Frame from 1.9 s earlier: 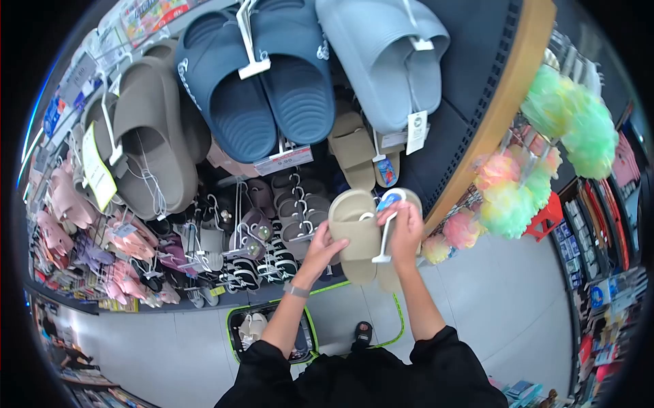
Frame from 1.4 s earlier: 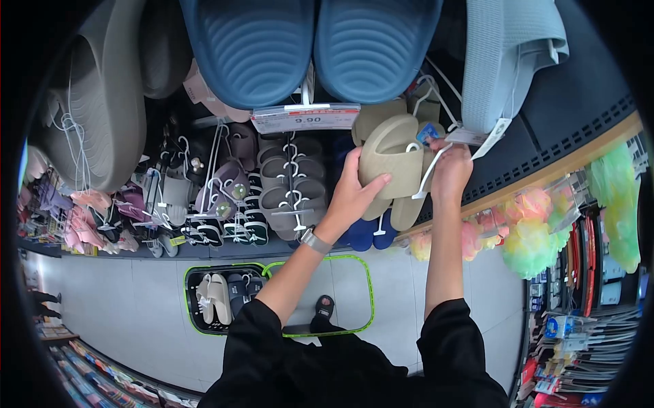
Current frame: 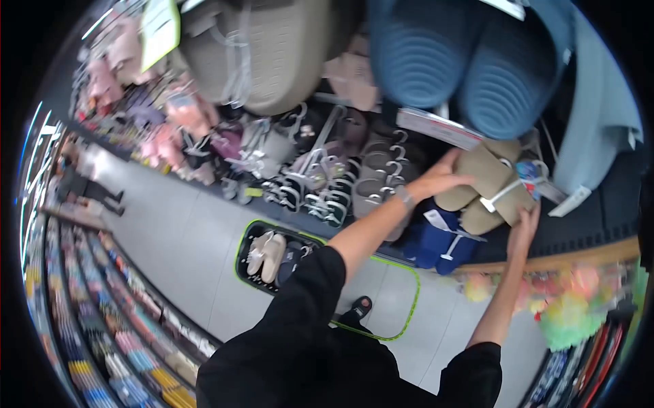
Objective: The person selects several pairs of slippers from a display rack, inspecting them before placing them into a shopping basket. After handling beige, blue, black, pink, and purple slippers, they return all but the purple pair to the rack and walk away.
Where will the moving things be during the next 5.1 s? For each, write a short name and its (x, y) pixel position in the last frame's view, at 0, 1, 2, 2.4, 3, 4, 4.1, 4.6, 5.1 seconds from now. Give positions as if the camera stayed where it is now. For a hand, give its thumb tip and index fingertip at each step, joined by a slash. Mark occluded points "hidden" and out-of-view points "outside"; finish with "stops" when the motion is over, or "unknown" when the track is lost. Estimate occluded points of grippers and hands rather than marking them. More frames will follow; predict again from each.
cream slide slippers pair: (266, 255) (266, 255) (266, 255) (263, 251) (263, 252) (208, 251) (204, 256) (256, 290) (360, 259)
left hand: (474, 179)/(465, 145) (466, 186)/(453, 160) (244, 283)/(244, 285) (256, 241)/(258, 233) (265, 236)/(264, 236) (202, 252)/(200, 249) (199, 260)/(197, 256) (260, 296)/(259, 290) (328, 286)/(338, 280)
right hand: (521, 205)/(532, 193) (509, 224)/(520, 219) (292, 297)/(290, 295) (268, 255)/(274, 247) (263, 258)/(270, 243) (219, 284)/(219, 267) (214, 288)/(215, 273) (258, 297)/(265, 294) (375, 267)/(377, 265)

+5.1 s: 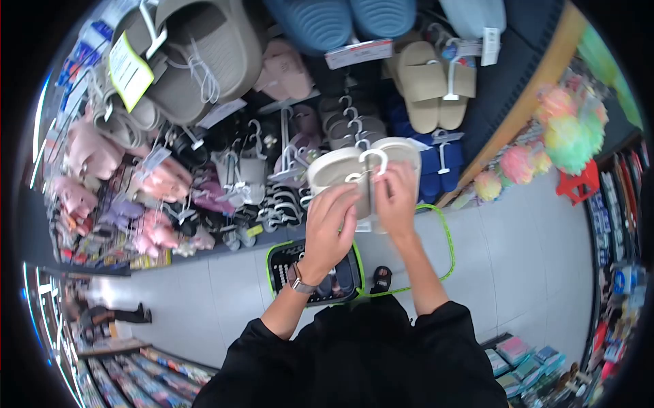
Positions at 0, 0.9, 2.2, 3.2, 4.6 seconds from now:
cream slide slippers pair: (365, 182) (370, 170) (355, 152) (356, 110) (365, 101)
left hand: (352, 213)/(357, 200) (338, 202)/(322, 173) (328, 99)/(327, 90) (356, 61)/(353, 55) (313, 91)/(305, 77)
right hand: (380, 180)/(382, 178) (383, 150)/(383, 153) (379, 131)/(377, 133) (381, 85)/(381, 90) (370, 76)/(372, 69)

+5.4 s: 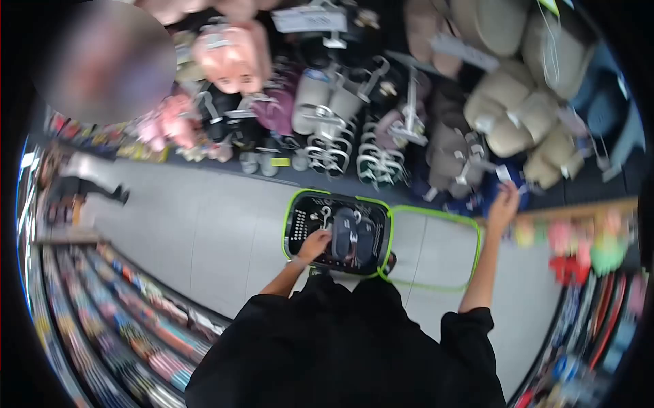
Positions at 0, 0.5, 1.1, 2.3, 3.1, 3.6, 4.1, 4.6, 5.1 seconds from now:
navy slide slippers pair with white lettering: (353, 236) (353, 236) (354, 235) (350, 232) (330, 241) (374, 264) (407, 240) (388, 218) (417, 139)
left hand: (327, 239)/(329, 237) (292, 271)/(291, 274) (358, 215)/(356, 211) (349, 211)/(349, 208) (320, 233)/(317, 224) (383, 233)/(383, 221) (414, 211)/(416, 200) (350, 178)/(354, 155) (386, 100)/(381, 84)
right hand: (503, 192)/(505, 184) (379, 306)/(376, 307) (365, 242)/(377, 235) (358, 245)/(365, 239) (391, 265)/(409, 241) (393, 245)/(397, 235) (429, 223)/(431, 215) (412, 203)/(411, 201) (453, 101)/(449, 104)

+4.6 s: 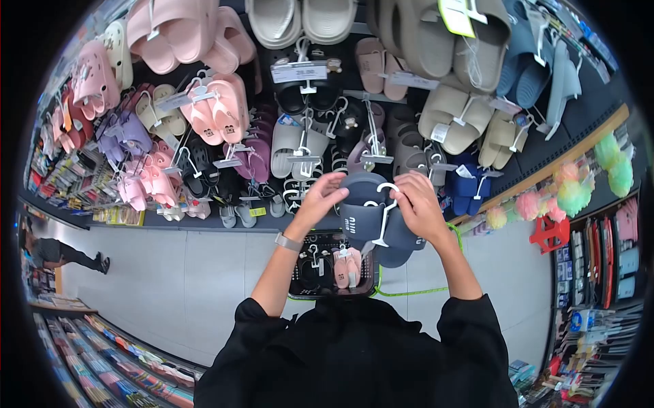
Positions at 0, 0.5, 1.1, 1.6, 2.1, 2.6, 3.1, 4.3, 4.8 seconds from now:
navy slide slippers pair with white lettering: (381, 219) (379, 148) (382, 93) (376, 82) (374, 74) (373, 82) stops
black clogs pair with bear charms: (316, 269) (316, 269) (316, 269) (316, 269) (316, 269) (316, 269) (316, 269) (316, 266) (311, 250)
left hand: (346, 191)/(344, 175) (360, 128)/(353, 117) (369, 70)/(358, 66) (355, 73)/(348, 71) (365, 90)/(343, 83) (330, 151)/(329, 145) (300, 333)/(298, 336) (305, 278)/(300, 273) (297, 284)/(286, 273)
right hand: (400, 194)/(399, 193) (409, 118)/(407, 121) (428, 73)/(428, 67) (440, 71)/(450, 67) (435, 99)/(444, 111) (393, 87)/(391, 88) (398, 242)/(394, 245) (329, 275)/(335, 272) (346, 286)/(335, 275)

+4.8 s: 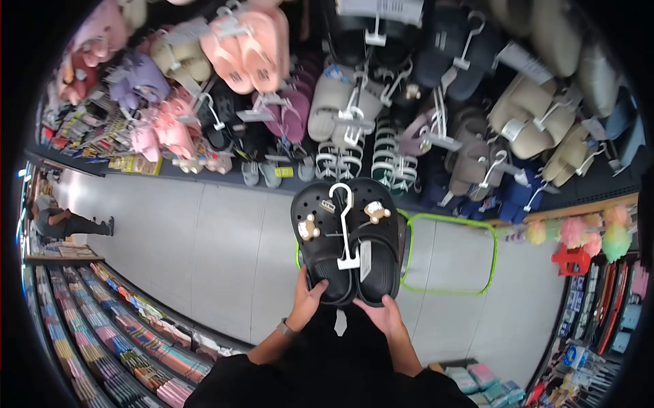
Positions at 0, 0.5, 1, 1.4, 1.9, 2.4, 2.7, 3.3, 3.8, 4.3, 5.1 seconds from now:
black clogs pair with bear charms: (347, 241) (323, 297) (327, 306) (314, 320) (296, 320) (348, 296) (341, 270) (313, 267) (318, 294) (368, 297) (400, 264)
left hand: (324, 280)/(312, 263) (308, 301)/(292, 267) (271, 304)/(264, 255) (274, 312)/(271, 260) (246, 367)/(209, 289) (253, 354)/(230, 253) (231, 291)/(224, 203) (222, 279)/(220, 195) (284, 255)/(298, 213) (385, 248)/(380, 231) (425, 260)/(428, 240)
right hand: (384, 295)/(371, 276) (390, 315)/(377, 284) (397, 344)/(369, 302) (405, 342)/(370, 303) (432, 311)/(381, 274) (437, 297)/(415, 254) (434, 301)/(408, 254) (441, 282)/(412, 246) (430, 285)/(397, 252) (444, 277)/(409, 255) (471, 262)/(439, 236)

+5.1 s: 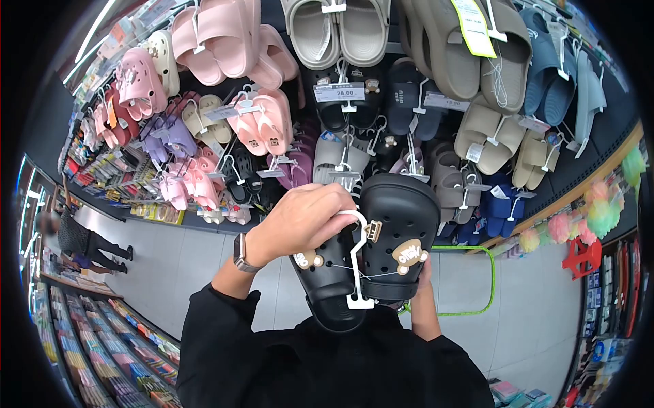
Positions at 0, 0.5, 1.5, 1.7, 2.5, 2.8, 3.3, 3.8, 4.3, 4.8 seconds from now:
black clogs pair with bear charms: (363, 250) (346, 206) (366, 200) (366, 183) (354, 129) (349, 118) stops
left hand: (349, 222)/(345, 210) (342, 200)/(336, 193) (336, 194)/(339, 166) (336, 173)/(334, 145) (317, 121)/(305, 110) (308, 116)/(299, 103) (302, 106)/(294, 93) (322, 122)/(300, 103) (328, 137)/(301, 117) (311, 229)/(308, 222)
right hand: (429, 255)/(403, 241) (417, 215)/(413, 202) (378, 199)/(368, 203) (378, 174)/(369, 179) (363, 99)/(355, 99) (357, 92)/(350, 89) (348, 78)/(348, 81) (355, 96)/(353, 87) (363, 156)/(357, 149) (381, 327)/(386, 327)

